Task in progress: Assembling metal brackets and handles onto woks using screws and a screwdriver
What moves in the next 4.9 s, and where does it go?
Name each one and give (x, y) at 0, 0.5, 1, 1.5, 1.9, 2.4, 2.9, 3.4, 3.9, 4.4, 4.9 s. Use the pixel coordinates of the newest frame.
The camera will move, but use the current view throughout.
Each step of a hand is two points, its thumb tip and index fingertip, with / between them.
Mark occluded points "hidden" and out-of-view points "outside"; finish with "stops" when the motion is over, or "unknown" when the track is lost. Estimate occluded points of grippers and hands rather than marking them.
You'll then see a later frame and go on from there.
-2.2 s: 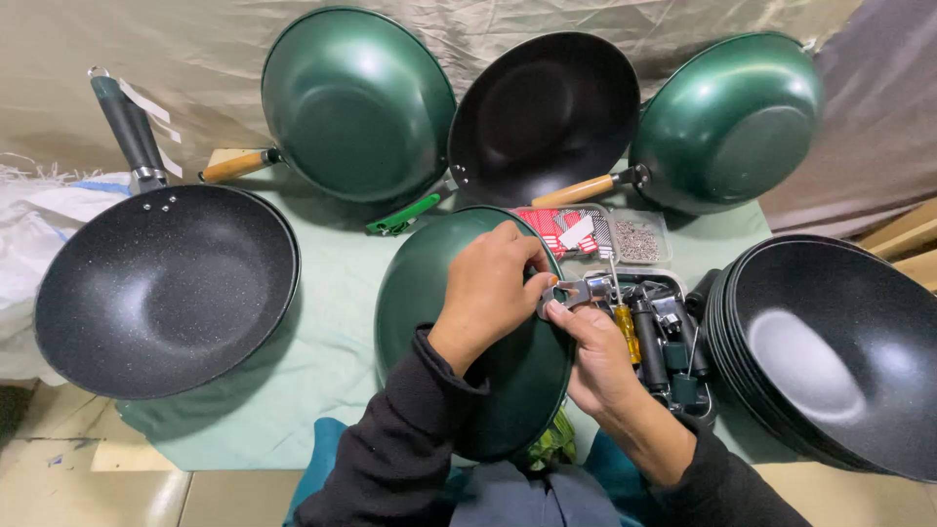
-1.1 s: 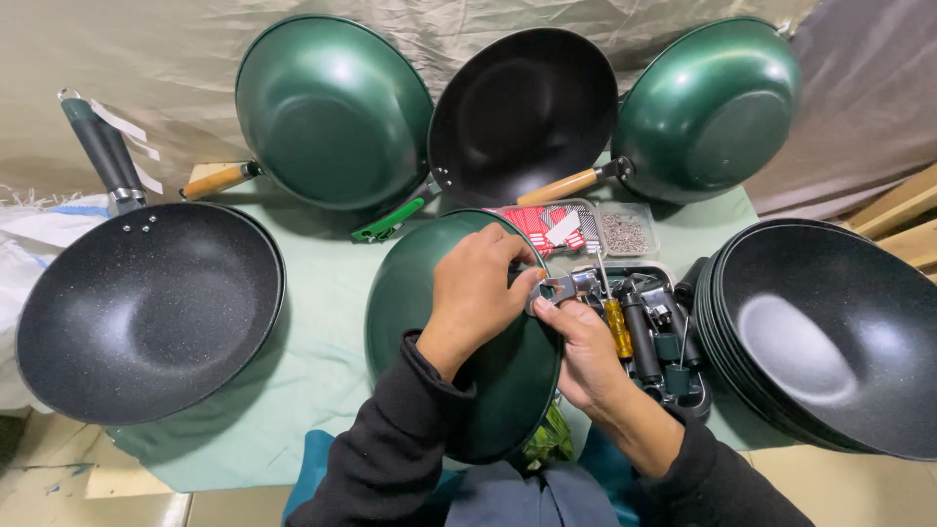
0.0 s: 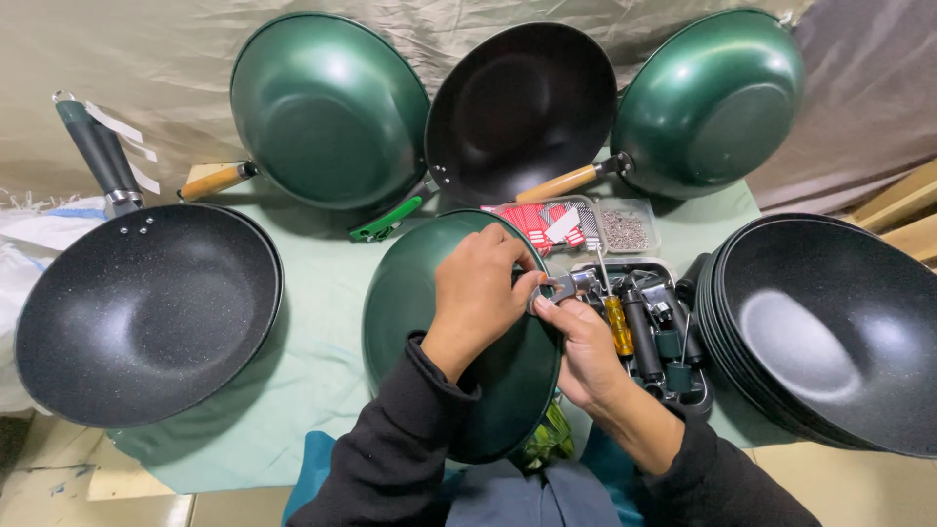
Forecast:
green wok with black interior, no handle: (463, 338) (464, 338) (463, 337) (464, 338) (461, 338) (462, 337) (461, 339) (458, 338) (445, 320) (394, 339) (397, 337)
shiny metal handle bracket: (555, 288) (556, 288) (554, 290) (555, 289) (550, 289) (551, 288) (551, 290) (549, 286) (479, 260) (272, 340) (261, 376)
left hand: (538, 278)/(526, 275) (535, 264)/(523, 268) (537, 275)/(530, 275) (542, 277)/(529, 271) (531, 272)/(527, 271) (539, 276)/(538, 258) (532, 278)/(541, 262) (528, 269)/(536, 255) (451, 254)/(454, 255) (294, 344)/(292, 342) (293, 371)/(290, 373)
right hand: (533, 297)/(525, 304) (545, 304)/(537, 310) (558, 292)/(539, 304) (558, 288)/(537, 298) (564, 281)/(531, 274) (566, 272)/(528, 269) (564, 280)/(526, 274) (533, 293)/(521, 296) (461, 295)/(460, 271) (302, 375)/(302, 327) (280, 407)/(292, 356)

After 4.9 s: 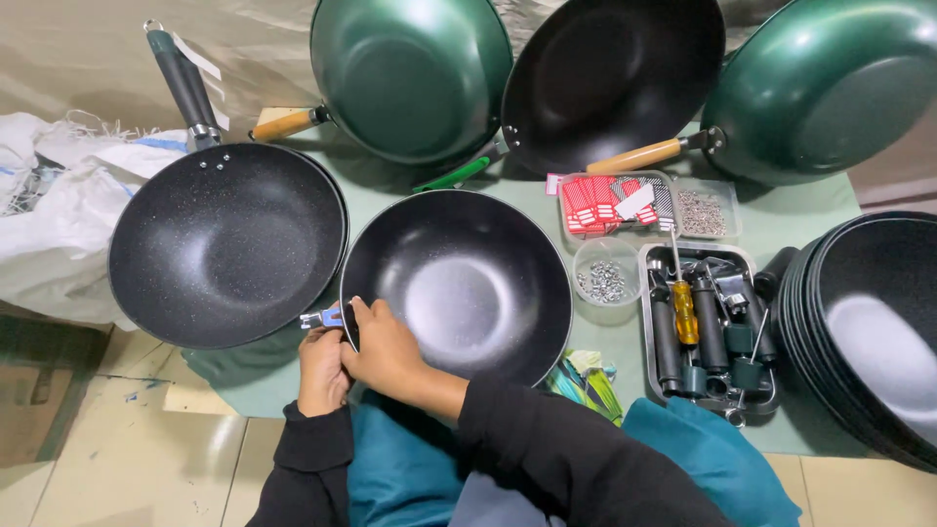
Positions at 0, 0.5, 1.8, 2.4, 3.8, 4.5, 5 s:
left hand: (353, 317)/(349, 318) (363, 316)/(361, 312) (362, 315)/(354, 310) (357, 338)/(359, 318) stops
right hand: (345, 348)/(358, 301) (356, 373)/(366, 305) (377, 358)/(378, 333) (590, 254)/(583, 255) (602, 263)/(587, 263) (615, 261)/(607, 261) (595, 259)/(594, 266)

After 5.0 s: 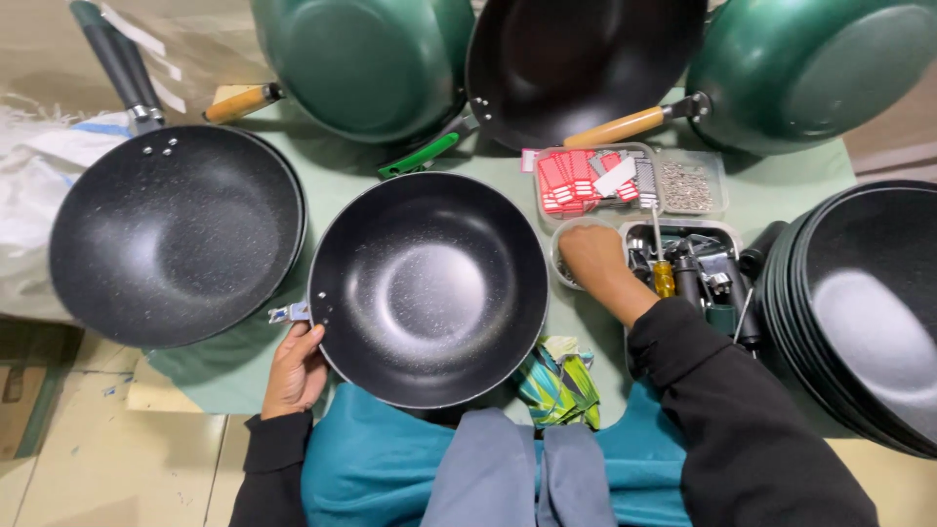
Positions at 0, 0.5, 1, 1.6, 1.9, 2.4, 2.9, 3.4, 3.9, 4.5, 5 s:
left hand: (323, 329)/(323, 305) (304, 319)/(314, 320) (310, 334)/(303, 316) (282, 334)/(290, 328) (312, 322)/(318, 321) (318, 307)/(320, 314) (316, 307)/(319, 315) (327, 302)/(324, 306) stops
right hand: (575, 241)/(575, 249) (558, 227)/(563, 225) (313, 325)/(317, 323) (333, 299)/(335, 303) (358, 292)/(346, 291) (342, 294)/(339, 297) (341, 294)/(337, 292) (336, 298)/(336, 295) stops

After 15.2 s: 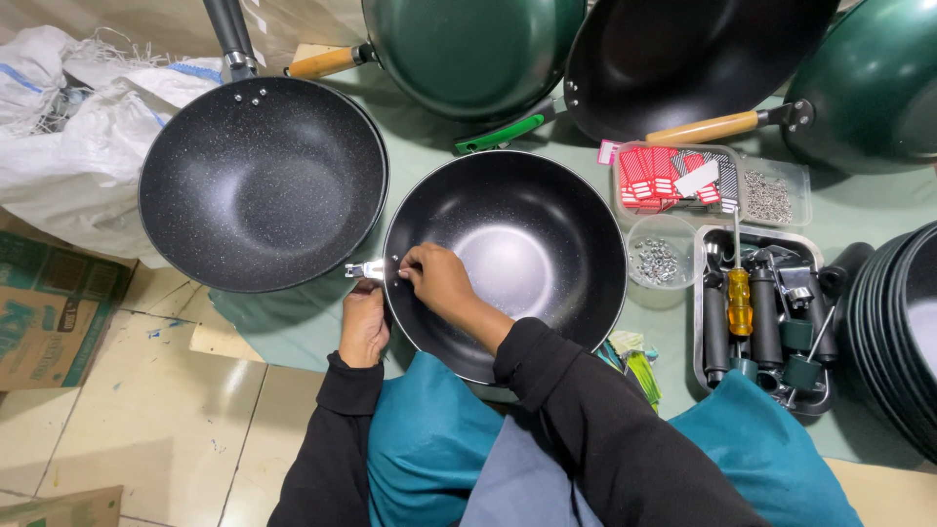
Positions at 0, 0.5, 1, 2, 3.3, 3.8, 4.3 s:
green wok with black interior, no handle: (504, 268) (505, 269) (504, 269) (504, 268) (504, 269) (527, 245) (617, 254)
shiny metal handle bracket: (366, 269) (366, 270) (365, 271) (365, 272) (363, 281) (446, 202) (734, 164)
left hand: (394, 280)/(378, 286) (396, 280)/(382, 284) (398, 278)/(386, 283) (397, 280)/(386, 273) (391, 301)/(389, 291) (451, 217)/(449, 228) (688, 169)/(684, 179)
right hand: (403, 271)/(406, 270) (402, 271)/(406, 271) (403, 271)/(406, 271) (401, 272)/(406, 275) (411, 346)/(407, 280) (466, 298)/(456, 229) (676, 260)/(661, 218)

